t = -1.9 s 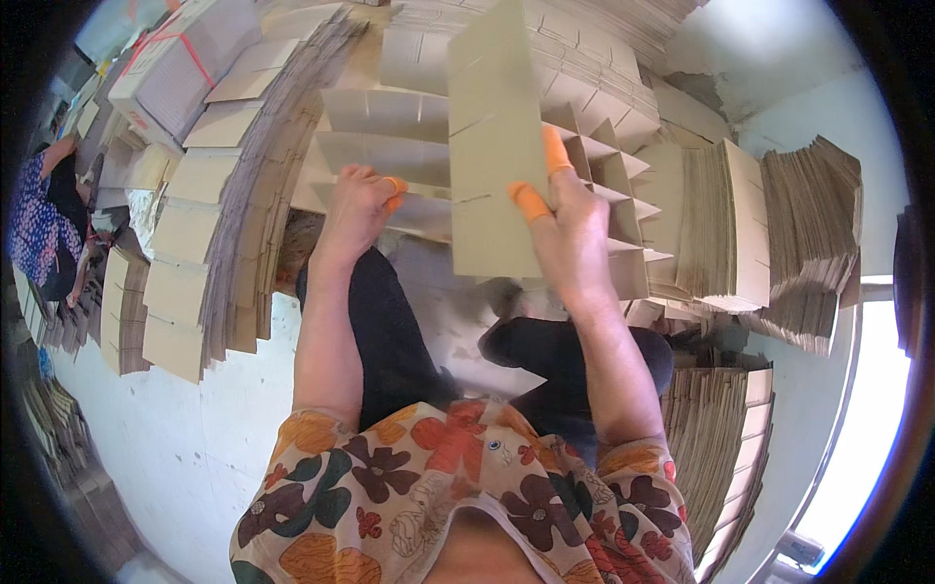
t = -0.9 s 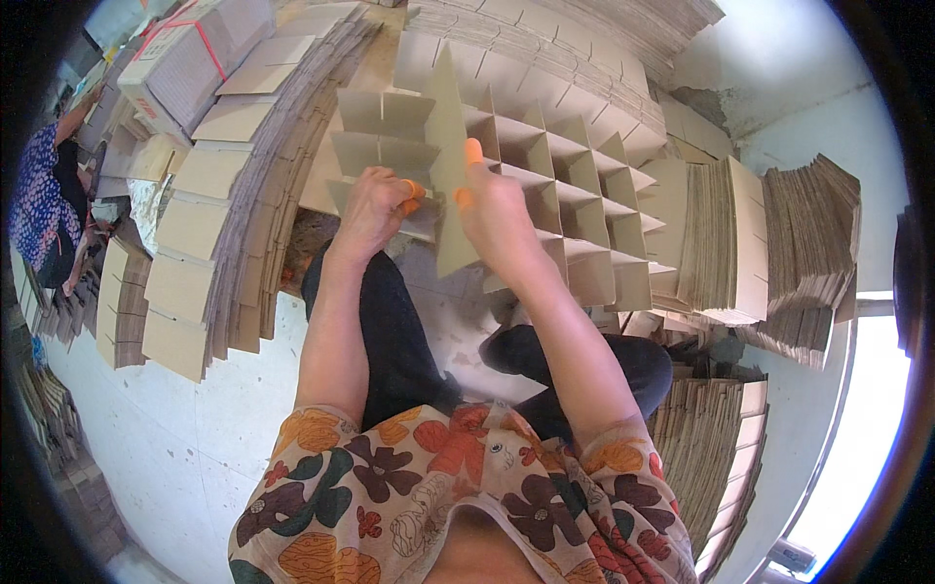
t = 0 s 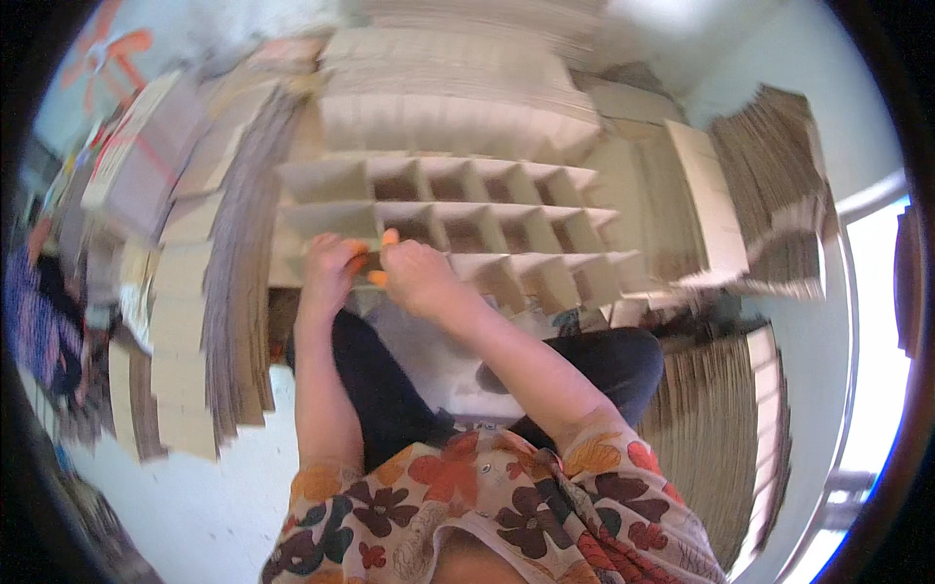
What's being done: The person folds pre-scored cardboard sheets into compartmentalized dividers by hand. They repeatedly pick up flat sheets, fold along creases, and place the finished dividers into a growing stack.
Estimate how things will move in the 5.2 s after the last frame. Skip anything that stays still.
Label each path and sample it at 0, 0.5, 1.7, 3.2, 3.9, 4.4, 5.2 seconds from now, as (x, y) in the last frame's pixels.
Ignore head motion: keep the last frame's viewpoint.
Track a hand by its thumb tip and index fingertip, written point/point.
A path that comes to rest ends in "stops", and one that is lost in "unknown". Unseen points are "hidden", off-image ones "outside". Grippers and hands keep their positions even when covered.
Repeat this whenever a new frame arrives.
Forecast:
cardboard divider grid: (456, 226) (457, 223) (467, 223) (441, 216) (436, 223) (464, 222) (413, 190)
short slotted cardboard strip: (371, 219) (398, 219) (398, 219) (398, 219) (376, 228) (460, 202) hidden
short slotted cardboard strip: (709, 197) (706, 190) (311, 208) (301, 208) (320, 223) (386, 178) hidden
left hand: (362, 260)/(363, 251) (344, 263)/(345, 247) (324, 263)/(322, 248) (321, 254)/(323, 241) (318, 281)/(325, 229) (376, 218)/(401, 165) (367, 187)/(393, 167)
right hand: (391, 269)/(394, 255) (680, 237)/(703, 226) (366, 231)/(365, 175) (327, 239)/(330, 226) (467, 182)/(502, 158) (506, 227)/(562, 178) (547, 265)/(550, 249)

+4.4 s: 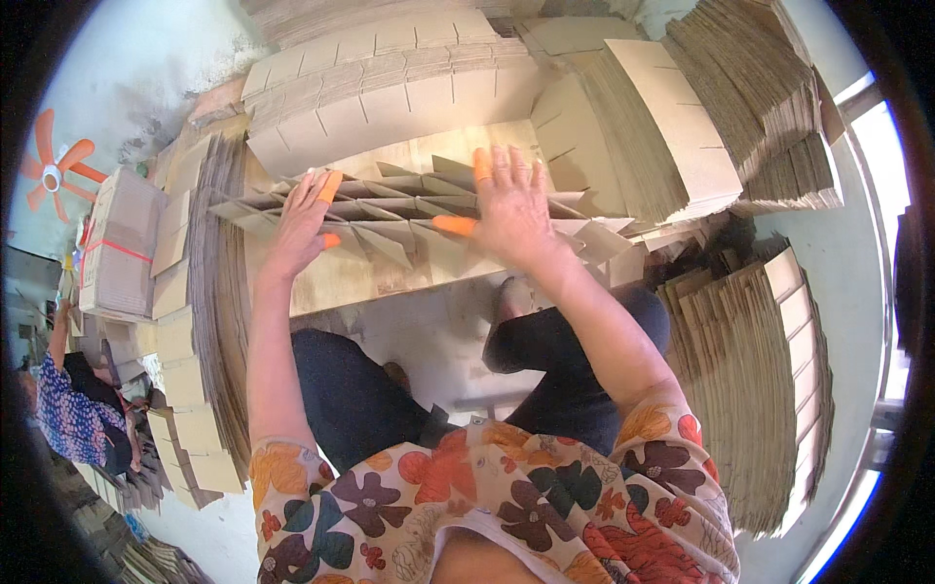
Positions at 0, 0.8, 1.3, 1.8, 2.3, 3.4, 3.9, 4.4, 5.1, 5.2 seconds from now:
cardboard divider grid: (416, 212) (357, 198) (186, 303) stops
bundle of long slotted cardboard strips: hidden hidden (371, 39) (371, 39) (360, 54) (427, 93) (404, 115) (392, 117) stops
left hand: (328, 234)/(334, 178) (294, 216)/(311, 189) (200, 361)/(178, 337) (318, 147)/(288, 110) (362, 79)/(325, 66) (368, 116)/(369, 95) (395, 98)/(400, 79) (551, 197)/(529, 172) (589, 218)/(576, 200) (590, 219)/(578, 197)
right hand: (444, 212)/(488, 142) (500, 240)/(499, 221) (487, 174)/(484, 152) (503, 20)/(507, 37) (489, 25)/(502, 30) (568, 72)/(549, 71) (554, 127)/(563, 116) (583, 193)/(582, 157) (605, 187)/(605, 152) (598, 202)/(593, 167)

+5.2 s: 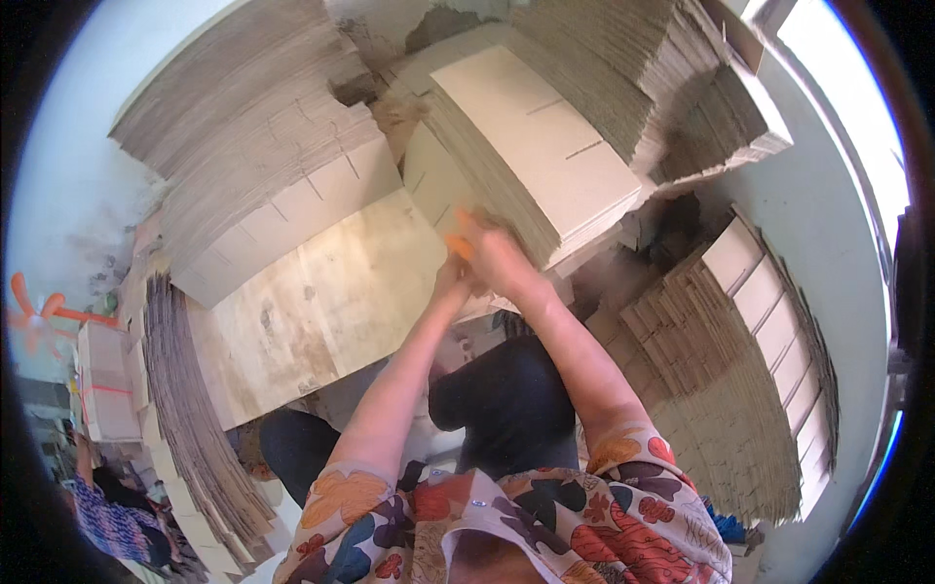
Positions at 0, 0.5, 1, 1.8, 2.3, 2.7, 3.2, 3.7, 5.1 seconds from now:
short slotted cardboard strip: (538, 134) (532, 127) (544, 95) (382, 127) (376, 155) (377, 163) (380, 172) (376, 180) (366, 163)
long slotted cardboard strip: hidden hidden (264, 238) (271, 228) (273, 253) (276, 271) (281, 275) (282, 276) (318, 283)
left hand: (483, 267)/(470, 243) (470, 295)/(456, 279) (434, 328)/(431, 314) (325, 178)/(318, 167) (327, 205)/(330, 207) (334, 226)/(335, 225) (333, 230)/(336, 229) (331, 234)/(335, 234) (320, 191)/(324, 189)
right hand: (472, 255)/(460, 217) (533, 200)/(554, 171) (572, 143)/(575, 135) (415, 178)/(414, 133) (400, 191)/(400, 147) (400, 198)/(404, 178) (407, 200)/(411, 167) (404, 205)/(405, 168) (414, 230)/(397, 178)

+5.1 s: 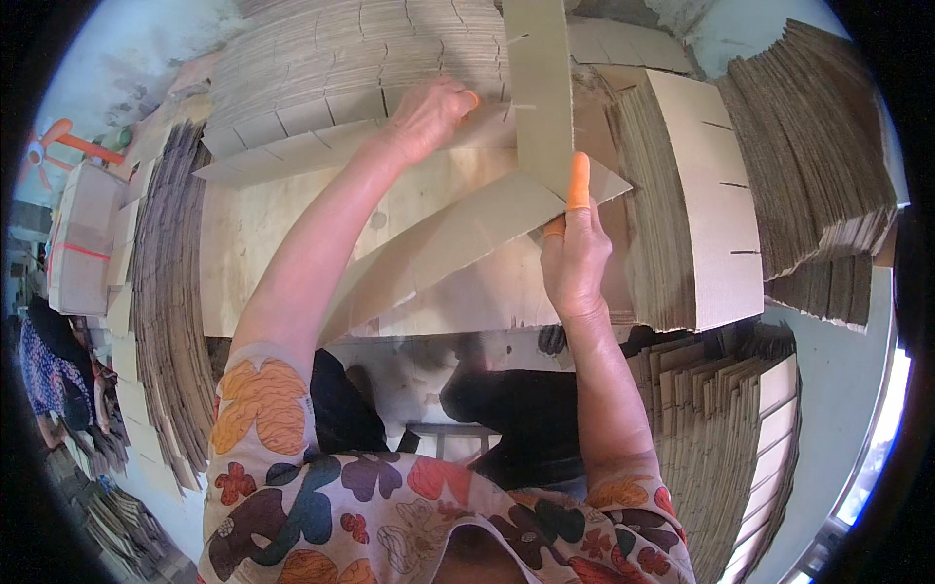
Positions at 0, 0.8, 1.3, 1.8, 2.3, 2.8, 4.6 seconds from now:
short slotted cardboard strip: (542, 117) (521, 133) (539, 144) (540, 141) (533, 139) (533, 156) (520, 209)
long slotted cardboard strip: (446, 245) (434, 275) (446, 270) (457, 271) (449, 272) (443, 282) (374, 308)
long slotted cardboard strip: (365, 142) (377, 178) (430, 220) (441, 214) (437, 212) (428, 225) (347, 270)
long slotted cardboard strip: hidden (360, 119) (360, 119) (373, 123) (371, 119) (390, 137) (328, 218)
short slotted cardboard strip: (716, 193) (716, 193) (716, 193) (716, 193) (716, 193) (716, 193) (633, 164)
left hand: (451, 111)/(458, 111) (455, 147)/(470, 141) (458, 98)/(450, 69) (449, 92)/(461, 83) (452, 86)/(458, 80) (477, 89)/(479, 82) (370, 308)/(370, 297)
right hand: (559, 222)/(583, 161) (540, 259)/(562, 202) (537, 269)/(563, 215) (541, 272)/(563, 218) (539, 274)/(563, 213) (544, 277)/(557, 214) (702, 273)/(720, 193)

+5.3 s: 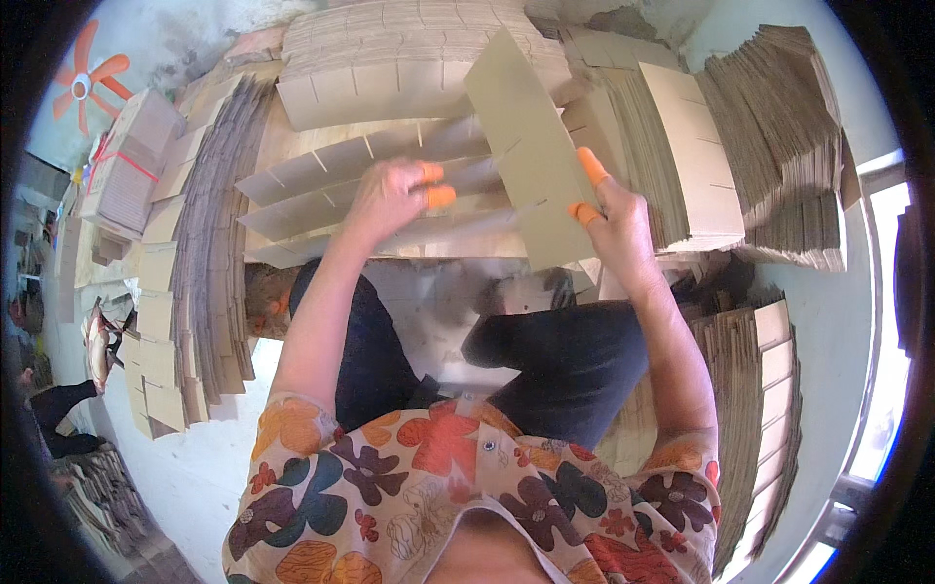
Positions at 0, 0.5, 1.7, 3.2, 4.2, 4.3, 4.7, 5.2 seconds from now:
long slotted cardboard strip: (424, 234) (424, 234) (424, 234) (421, 229) (412, 214) (412, 217) (400, 226) (390, 236)
short slotted cardboard strip: (529, 153) (520, 153) (499, 187) hidden (509, 165) stops
short slotted cardboard strip: (697, 150) (697, 150) (697, 150) (498, 133) (448, 180) (447, 181) (453, 188) (453, 188)
left hand: (438, 188)/(437, 170) (415, 120)/(419, 121) (411, 120)/(421, 114) (419, 221)/(416, 213) (418, 205)/(424, 197) (418, 207)/(424, 199) (422, 226)/(426, 199) (391, 244)/(376, 204)
right hand: (582, 211)/(582, 155) (574, 190)/(566, 137) (530, 225)/(517, 202) (557, 199)/(567, 128) (471, 217)/(455, 163) (472, 225)/(460, 174) (504, 207)/(514, 181) (685, 186)/(697, 189)

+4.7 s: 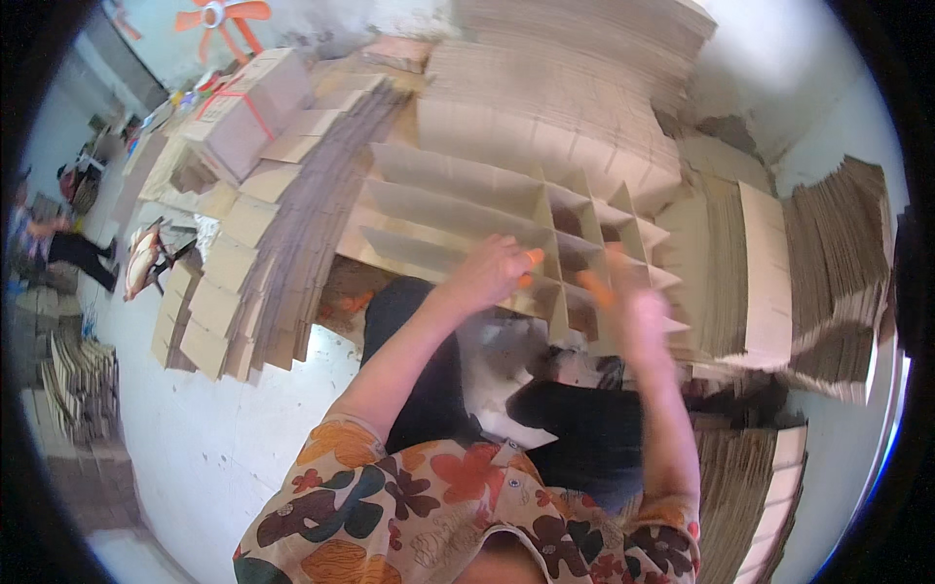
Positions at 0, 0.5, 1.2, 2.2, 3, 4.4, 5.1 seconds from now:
long slotted cardboard strip: (504, 274) (494, 283) (489, 284) (485, 275) (488, 264) (520, 286) (503, 277)
short slotted cardboard strip: (768, 274) (767, 264) (768, 273) (524, 209) (516, 209) (500, 242) hidden
short slotted cardboard strip: hidden hidden hidden (742, 270) (742, 270) (771, 258) (624, 216)
left hand: (525, 281)/(538, 258) (494, 288)/(496, 248) (481, 290)/(475, 245) (469, 258)/(476, 251) (474, 254)/(480, 247) (433, 247)/(428, 218) (427, 241)/(426, 222)
right hand: (605, 287)/(619, 268) (752, 307)/(761, 311) (780, 292)/(796, 254) (557, 244)/(571, 185) (544, 248)/(547, 217) (774, 318)/(778, 314) (678, 239)/(707, 190)

